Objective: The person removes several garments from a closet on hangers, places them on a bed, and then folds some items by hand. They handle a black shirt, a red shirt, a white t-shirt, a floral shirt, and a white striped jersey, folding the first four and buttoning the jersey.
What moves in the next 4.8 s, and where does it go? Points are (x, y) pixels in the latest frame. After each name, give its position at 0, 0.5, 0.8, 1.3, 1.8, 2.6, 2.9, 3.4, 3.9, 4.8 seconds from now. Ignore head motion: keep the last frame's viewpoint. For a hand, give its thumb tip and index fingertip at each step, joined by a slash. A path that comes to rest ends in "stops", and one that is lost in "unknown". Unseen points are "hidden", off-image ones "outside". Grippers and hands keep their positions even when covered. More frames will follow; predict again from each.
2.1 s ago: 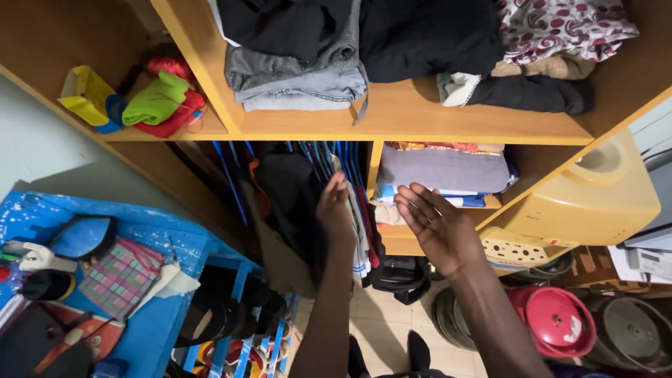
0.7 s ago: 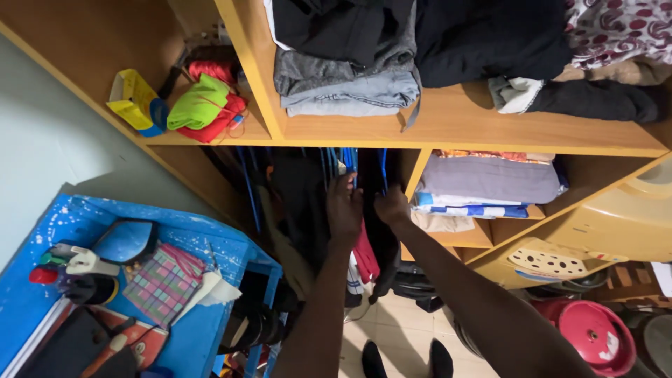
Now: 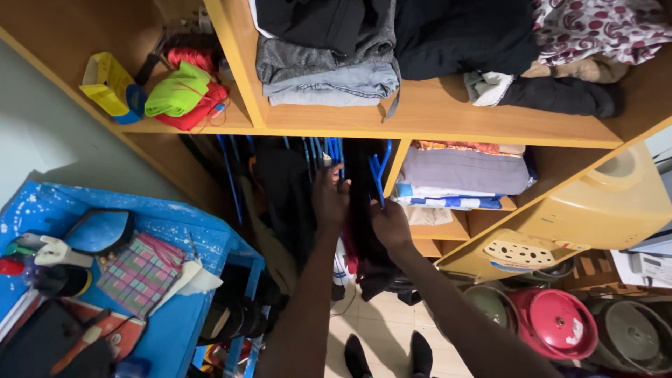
black shirt with small logo: (370, 247) (369, 323) (352, 280) outside outside outside outside outside outside outside
bright blue plastic hanger: (379, 173) (359, 218) (328, 278) outside outside hidden hidden hidden hidden outside
left hand: (348, 180)/(341, 165) (371, 256)/(365, 245) (330, 317)/(340, 309) outside outside unknown
right hand: (375, 202)/(371, 207) (364, 275)/(355, 261) (354, 359)/(331, 331) outside outside unknown

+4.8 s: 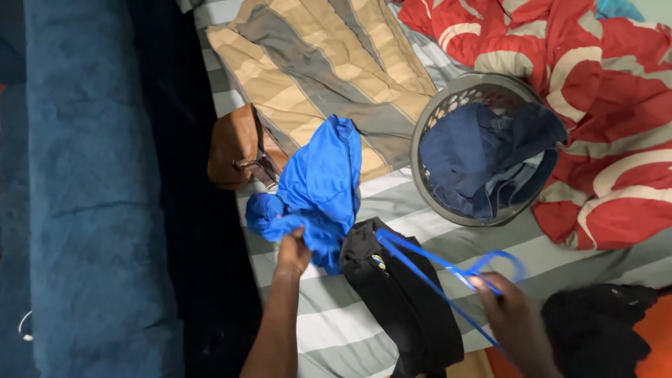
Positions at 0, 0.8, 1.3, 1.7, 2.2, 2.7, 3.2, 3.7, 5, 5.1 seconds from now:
bright blue plastic hanger: (452, 278) (345, 213) stops
bright blue garment: (313, 194) (453, 179) (511, 217) (485, 185) (464, 212) (603, 293) hidden outside outside outside
dark blue jeans: (488, 158) (488, 158) (447, 143) (445, 135) (452, 141) (539, 243) hidden outside outside outside
left hand: (302, 227)/(305, 224) (489, 223)/(496, 218) (437, 158)/(396, 133) (433, 163)/(425, 130) (424, 149)/(421, 148) (487, 294)/(493, 274) outside outside outside outside
right hand: (477, 286)/(475, 279) (434, 222)/(439, 212) (514, 258)/(535, 240) (483, 241)/(501, 215) (492, 247)/(492, 239) (530, 277)/(538, 278) outside outside outside outside

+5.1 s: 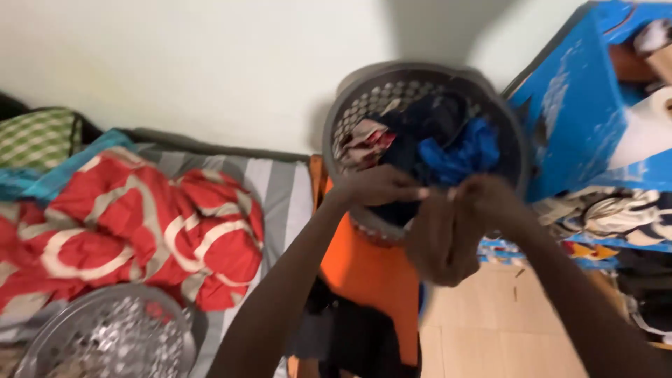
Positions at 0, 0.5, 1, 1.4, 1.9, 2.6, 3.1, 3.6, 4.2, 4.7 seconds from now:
brown garment: (443, 239) (394, 163) (396, 187) (396, 187) (396, 187) (396, 187) (396, 187) (396, 187) (396, 187) hidden
plain black garment: (346, 336) (353, 345) (360, 326) (385, 318) (338, 368) (432, 150) (419, 144) (415, 146) (439, 151) (337, 208)
left hand: (423, 200)/(420, 188) (305, 282)/(299, 295) (334, 330)/(336, 329) outside (345, 352)/(378, 338) (375, 136)/(409, 132) (390, 108)/(373, 105) (402, 174)/(400, 163) (426, 178)/(421, 178) (250, 319)/(245, 315)
right hand: (461, 198)/(461, 198) (390, 216)/(390, 182) (378, 368)/(381, 318) (355, 355)/(370, 310) (370, 365)/(376, 333) (497, 164)/(488, 161) (428, 178)/(446, 146) (424, 192)/(440, 168) (450, 195)/(460, 178) (227, 331)/(222, 310)

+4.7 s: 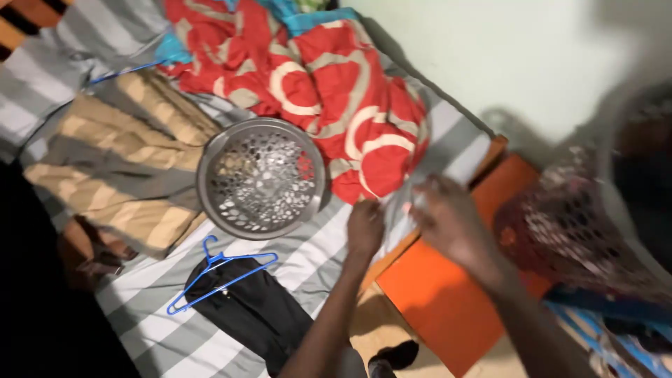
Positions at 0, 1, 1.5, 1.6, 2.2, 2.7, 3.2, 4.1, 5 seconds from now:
gray perforated basket lid: (262, 178) (291, 88) (545, 133) (647, 180) outside outside outside outside outside
left hand: (382, 210)/(378, 205) (266, 119)/(262, 128) (374, 125)/(388, 127) (437, 150)/(445, 149) (583, 174)/(599, 163) (661, 229)/(623, 256) (641, 221)/(619, 249) (602, 241)/(607, 256) outside
right hand: (412, 206)/(416, 188) (322, 228)/(339, 216) (602, 275)/(598, 249) outside outside outside outside outside outside

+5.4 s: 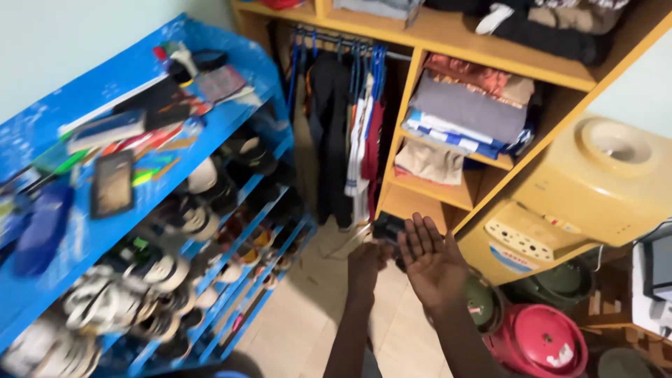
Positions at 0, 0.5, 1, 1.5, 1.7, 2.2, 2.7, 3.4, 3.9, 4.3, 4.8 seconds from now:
red printed shirt: (372, 147) (372, 147) (388, 146) (389, 151) (387, 164) (366, 208) (320, 336) outside outside outside outside
light blue plastic hanger: hidden hidden (384, 99) (386, 91) (384, 102) (351, 158) outside outside outside outside outside
left hand: (377, 239)/(385, 243) (391, 146)/(377, 135) (388, 145)/(383, 121) (380, 138)/(380, 136) (373, 155)/(373, 151) (320, 236)/(317, 221) outside outside outside outside outside
right hand: (452, 232)/(429, 219) (442, 157)/(424, 154) (431, 150)/(414, 151) (427, 151)/(412, 153) (420, 154)/(410, 156) (360, 170)/(355, 141) (311, 346)/(305, 338) outside outside outside outside

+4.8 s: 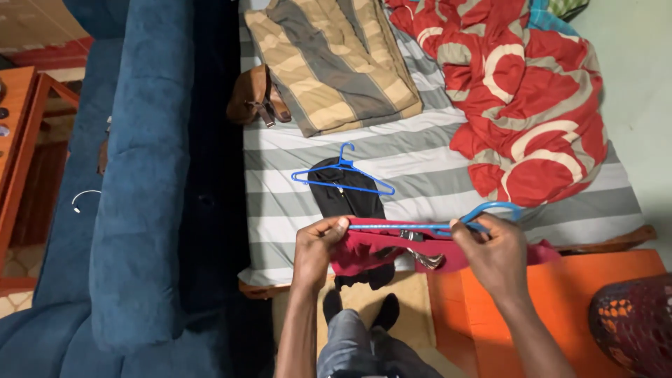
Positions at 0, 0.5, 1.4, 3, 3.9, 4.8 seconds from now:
bright blue plastic hanger: (344, 176) (344, 176) (344, 176) (382, 177) (333, 84) (333, 84)
red printed shirt: (404, 250) (345, 219) (353, 217) (378, 228) (364, 217) (330, 200)
light blue plastic hanger: (441, 226) (393, 125) (390, 166) (393, 177) (339, 78) (339, 78)
left hand: (344, 221)/(353, 222) (324, 186)/(336, 187) (314, 239)/(319, 244) (337, 228)/(340, 236) (330, 204)/(336, 207) (292, 165)/(295, 165)
right hand: (454, 224)/(465, 235) (446, 135)/(435, 149) (394, 147)/(396, 152) (407, 185)/(400, 169) (342, 188)/(341, 174) (392, 207)/(388, 192)

